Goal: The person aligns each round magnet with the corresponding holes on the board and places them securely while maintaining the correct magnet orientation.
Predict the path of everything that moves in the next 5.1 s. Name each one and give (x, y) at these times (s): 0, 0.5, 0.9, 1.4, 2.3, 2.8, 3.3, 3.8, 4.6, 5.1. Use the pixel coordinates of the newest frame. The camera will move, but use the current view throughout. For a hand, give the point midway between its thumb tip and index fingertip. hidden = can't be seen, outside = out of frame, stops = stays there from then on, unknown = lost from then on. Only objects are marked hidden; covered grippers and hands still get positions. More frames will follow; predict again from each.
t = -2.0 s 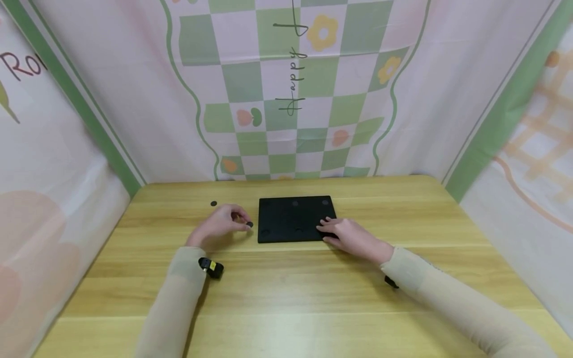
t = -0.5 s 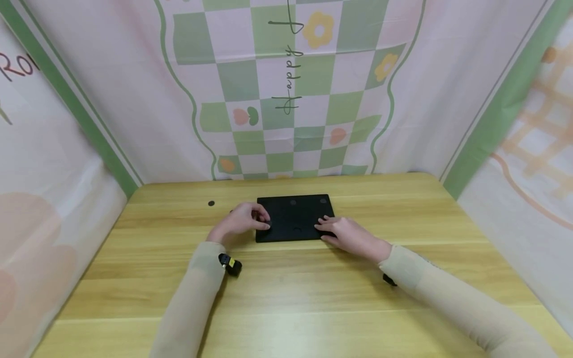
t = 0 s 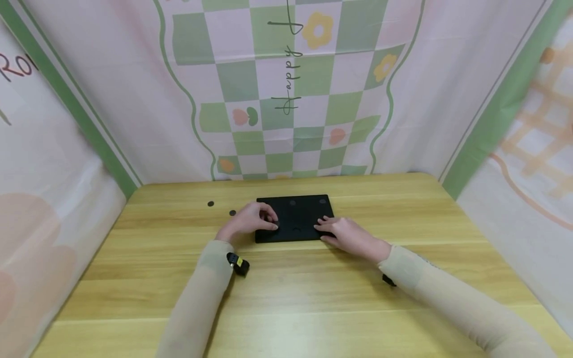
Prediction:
small round dark magnet: (276, 224) (282, 223) (287, 223) (293, 224) (297, 228) stops
left hand: (289, 225) (295, 225) (299, 225) (305, 225) (310, 229) (310, 229) (309, 230) (309, 231) (296, 225) (281, 220)

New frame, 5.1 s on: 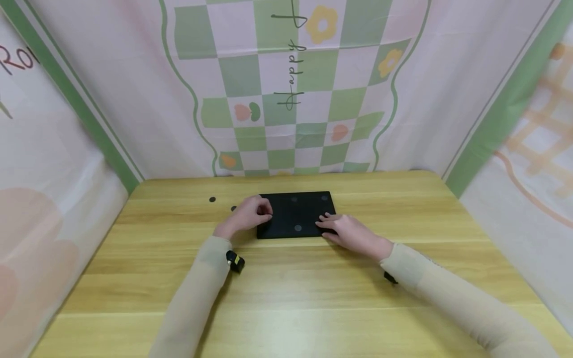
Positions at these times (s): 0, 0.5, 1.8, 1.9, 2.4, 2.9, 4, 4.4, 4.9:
left hand: (283, 216) (266, 212) (250, 208) stops

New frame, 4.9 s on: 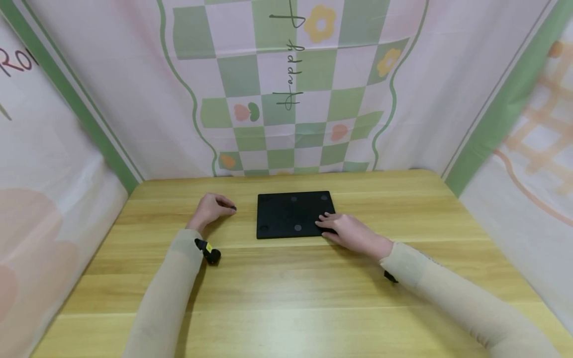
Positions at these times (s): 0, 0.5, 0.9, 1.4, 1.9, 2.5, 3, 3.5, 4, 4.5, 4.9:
small round dark magnet: (234, 208) (233, 207) (235, 207) (237, 206) (241, 206) (248, 206) (252, 207) (254, 211) (258, 214) (262, 218) (264, 220)
left hand: (247, 209) (247, 208) (249, 208) (250, 207) (254, 207) (262, 207) (266, 208) (267, 212) (272, 215) (275, 219) (277, 221)

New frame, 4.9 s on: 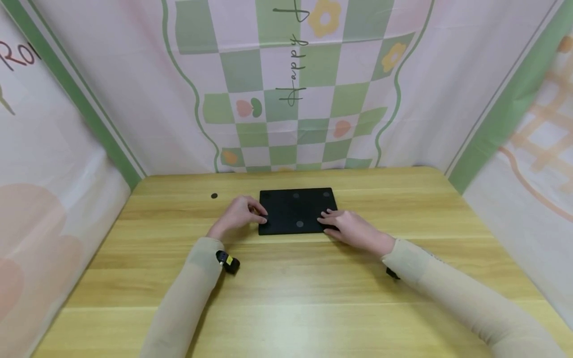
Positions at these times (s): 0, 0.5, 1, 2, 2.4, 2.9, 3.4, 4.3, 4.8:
left hand: (279, 217) (280, 220) (281, 223) (280, 224) (280, 224) (280, 224) (278, 220) (266, 208) (253, 201)

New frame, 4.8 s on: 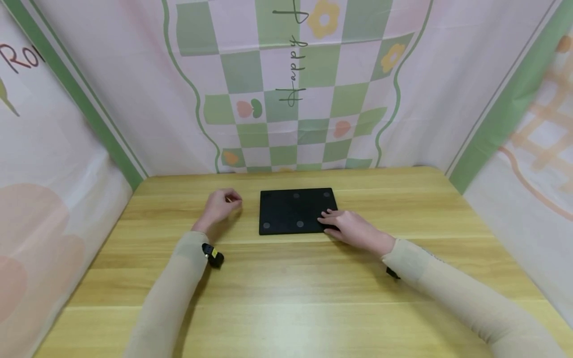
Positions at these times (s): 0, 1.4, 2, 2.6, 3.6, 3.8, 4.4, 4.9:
left hand: (254, 201) (233, 195) stops

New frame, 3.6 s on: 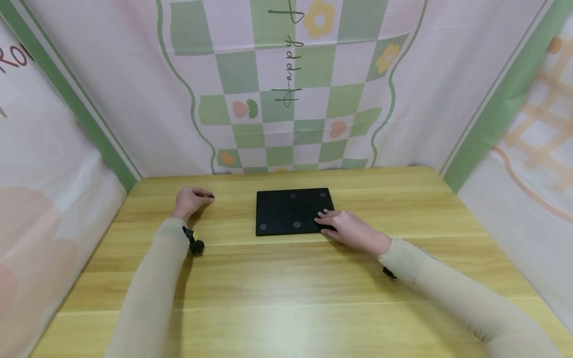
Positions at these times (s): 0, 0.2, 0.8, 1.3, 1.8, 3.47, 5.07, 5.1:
small round dark magnet: (211, 197) (211, 196) (211, 197) (211, 195) (217, 194) (239, 192) (259, 192) (259, 192)
left hand: (224, 197) (224, 197) (224, 197) (225, 196) (231, 194) (253, 192) (270, 191) (270, 192)

